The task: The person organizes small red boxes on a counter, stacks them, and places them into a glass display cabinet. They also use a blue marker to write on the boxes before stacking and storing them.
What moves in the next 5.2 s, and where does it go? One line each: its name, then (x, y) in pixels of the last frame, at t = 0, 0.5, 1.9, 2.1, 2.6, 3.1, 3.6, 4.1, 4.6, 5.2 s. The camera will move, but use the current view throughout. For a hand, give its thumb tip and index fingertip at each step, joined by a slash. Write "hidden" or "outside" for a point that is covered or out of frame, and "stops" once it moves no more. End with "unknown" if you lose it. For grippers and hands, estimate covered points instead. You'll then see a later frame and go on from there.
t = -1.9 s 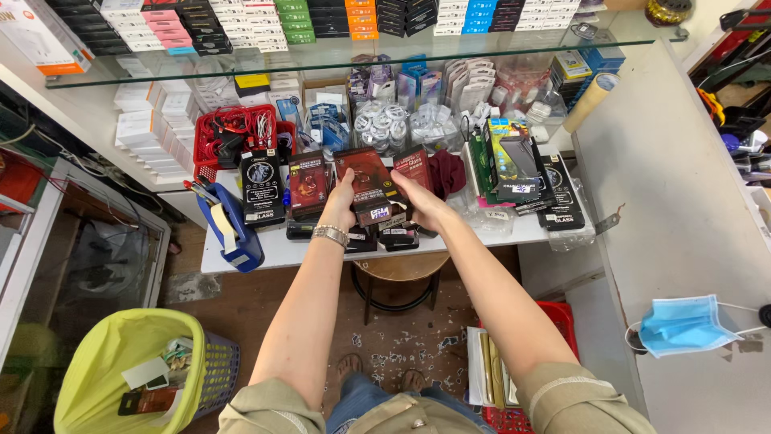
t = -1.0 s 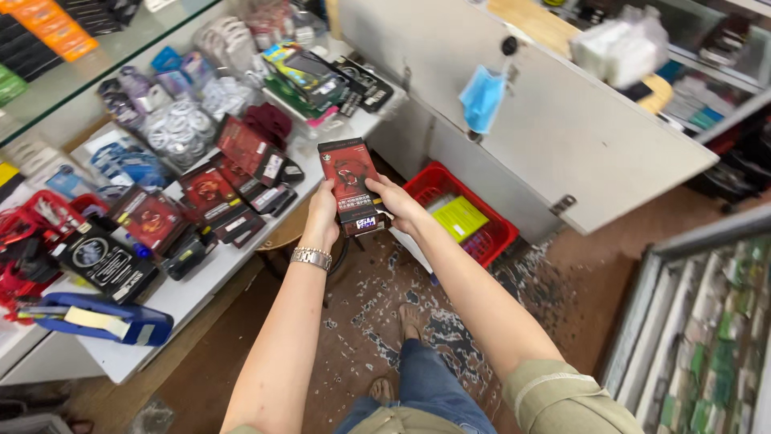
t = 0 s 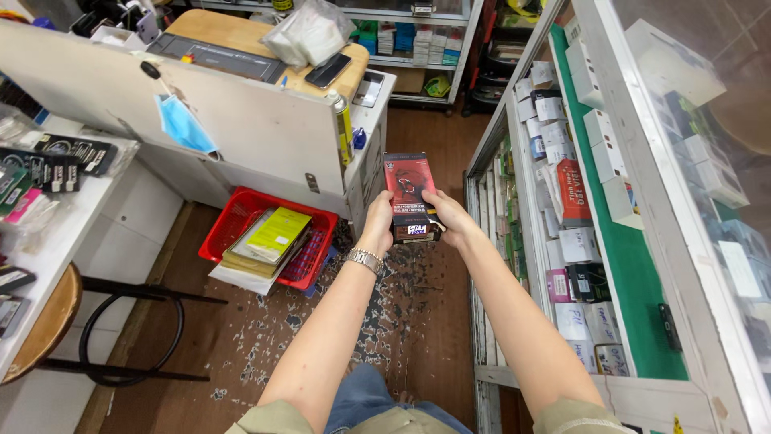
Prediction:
stack of red boxes with purple-marked label: (411, 195) (438, 118) (446, 3) (444, 6) outside outside outside stops
left hand: (390, 192)/(402, 193) (420, 105)/(420, 106) outside outside outside outside outside outside outside (382, 31)/(385, 29)
right hand: (425, 192)/(418, 189) (449, 106)/(445, 106) outside outside outside outside outside outside outside (391, 31)/(386, 30)

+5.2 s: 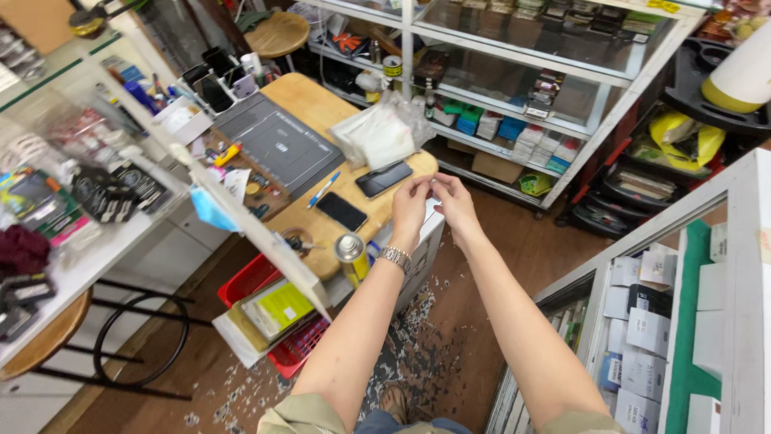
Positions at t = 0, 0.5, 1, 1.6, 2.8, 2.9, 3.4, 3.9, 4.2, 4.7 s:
left hand: (426, 182)/(431, 177) (304, 227)/(305, 216) (127, 323)/(128, 311) outside outside outside outside outside outside outside
right hand: (436, 185)/(434, 176) (318, 218)/(317, 203) (130, 318)/(134, 300) outside outside outside outside outside outside outside

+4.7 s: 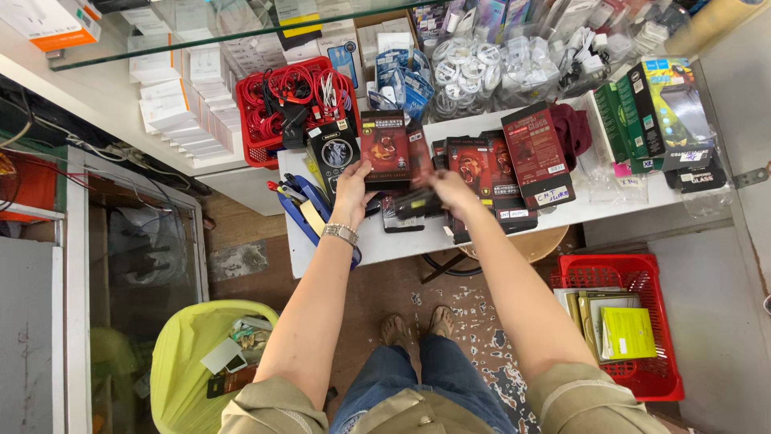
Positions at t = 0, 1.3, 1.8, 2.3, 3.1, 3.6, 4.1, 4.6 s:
red box bundle with yellow sticker: (384, 149) (406, 175) stops
wrapped red box bundle with yellow label: (417, 175) (468, 131) (459, 121) (488, 121) (504, 135) (423, 169) (410, 168) (438, 184)
left hand: (367, 162)/(369, 159) (396, 191)/(388, 183) (404, 138)/(418, 138) (492, 174)/(453, 116) (490, 165)/(466, 144) (412, 164)/(407, 161) (401, 164)/(388, 167) (424, 177)/(427, 177)
right hand: (427, 176)/(424, 179) (491, 144)/(480, 144) (489, 145)/(477, 138) (513, 139)/(498, 131) (525, 173)/(519, 133) (481, 178)/(481, 182) (465, 196)/(477, 194) (472, 191)/(477, 189)

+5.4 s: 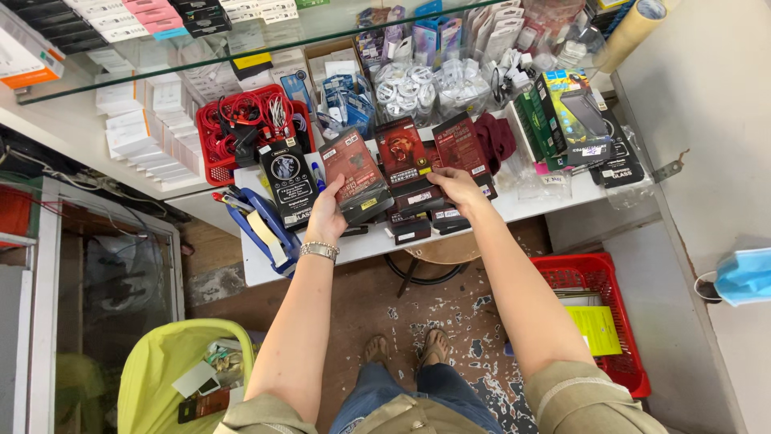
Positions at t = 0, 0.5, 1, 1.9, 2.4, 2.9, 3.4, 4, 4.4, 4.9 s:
wrapped red box bundle with yellow label: (355, 177) (400, 173) (446, 165) (453, 161) (461, 157) (447, 151) (430, 140) (431, 149) (463, 136) (531, 219)
red and black gorilla box bundle: (405, 162) (496, 192) stops
dark red box bundle with handwritten label: (463, 152) (470, 159) (473, 157) (468, 153) (490, 151) (484, 152) (489, 161) (489, 161) (483, 163) (476, 166)
red gorilla box bundle with white label: (446, 213) (446, 213) (446, 213) (446, 213) (446, 213) (446, 213) (457, 174) (482, 143) (547, 122) (547, 160)
left hand: (340, 175)/(349, 173) (363, 174)/(368, 169) (393, 172)/(400, 170) (400, 163)/(408, 162) (405, 155)/(387, 150) (393, 156)/(394, 158) (383, 155)/(382, 155) (382, 162)/(378, 158) (415, 150)/(411, 145) (428, 146)/(439, 147)
right hand: (429, 177)/(429, 175) (472, 159)/(479, 151) (478, 172)/(480, 176) (462, 169)/(457, 173) (450, 173)/(441, 182) (460, 177)/(456, 190) (440, 195)/(462, 188) (462, 156)/(467, 155) (474, 134)/(468, 128) (487, 145)/(473, 136)

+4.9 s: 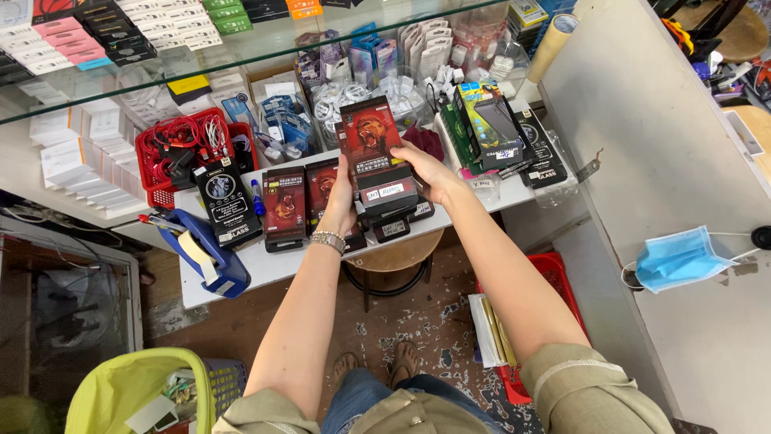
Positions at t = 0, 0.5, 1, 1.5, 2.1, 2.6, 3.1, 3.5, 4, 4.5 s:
wrapped red box bundle with yellow label: (385, 213) (363, 222) (320, 208) (306, 182) (327, 195) (306, 217) stops
dark red box bundle with handwritten label: (388, 172) (386, 174) (372, 195) (375, 201) (384, 171) (372, 169) (369, 157) (365, 159) (321, 160) (298, 175)
red gorilla box bundle with white label: (376, 157) (334, 176) (269, 150) (238, 129) (277, 156) (291, 178) (269, 195) (229, 198) (172, 207) (123, 257)
left hand: (343, 156)/(360, 157) (335, 163)/(343, 163) (310, 182)/(310, 183) (306, 190)/(305, 189) (314, 191)/(303, 192) (315, 194)/(303, 192) (332, 202)/(295, 203) (288, 185)/(288, 189) (243, 187)/(218, 181) (285, 176)/(295, 184)
right hand: (392, 151)/(385, 143) (382, 153)/(370, 165) (378, 206)/(389, 208) (385, 217)/(405, 211) (416, 169)/(404, 177) (404, 166)/(391, 176) (394, 156)/(384, 167) (392, 157)/(383, 169) (343, 172)/(348, 146) (324, 180)/(325, 151)

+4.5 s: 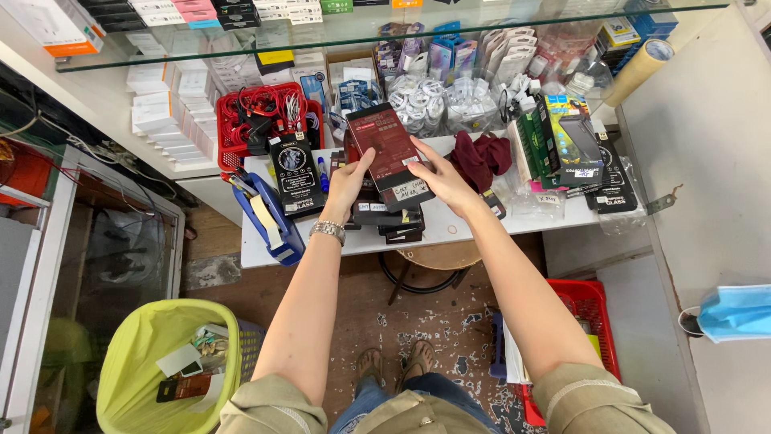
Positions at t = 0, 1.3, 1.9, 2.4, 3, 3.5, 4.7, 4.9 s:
wrapped red box bundle with yellow label: (402, 218) (402, 218) (402, 218) (402, 218) (421, 214) (459, 214) outside outside
dark red box bundle with handwritten label: (389, 156) (393, 146) (405, 188) (401, 216) (396, 222) (428, 204) outside outside
red gorilla box bundle with white label: (365, 193) (329, 166) (373, 155) (393, 166) (388, 171) (428, 153) outside outside
left hand: (367, 155)/(369, 165) (325, 155)/(331, 152) (360, 149)/(343, 142) (366, 163)/(377, 168) (368, 167)/(385, 176) (404, 145)/(413, 171) outside outside
right hand: (409, 165)/(412, 136) (411, 155)/(404, 160) (405, 153)/(401, 152) (410, 168)/(408, 171) (397, 170)/(390, 185) (441, 151)/(432, 177) outside outside

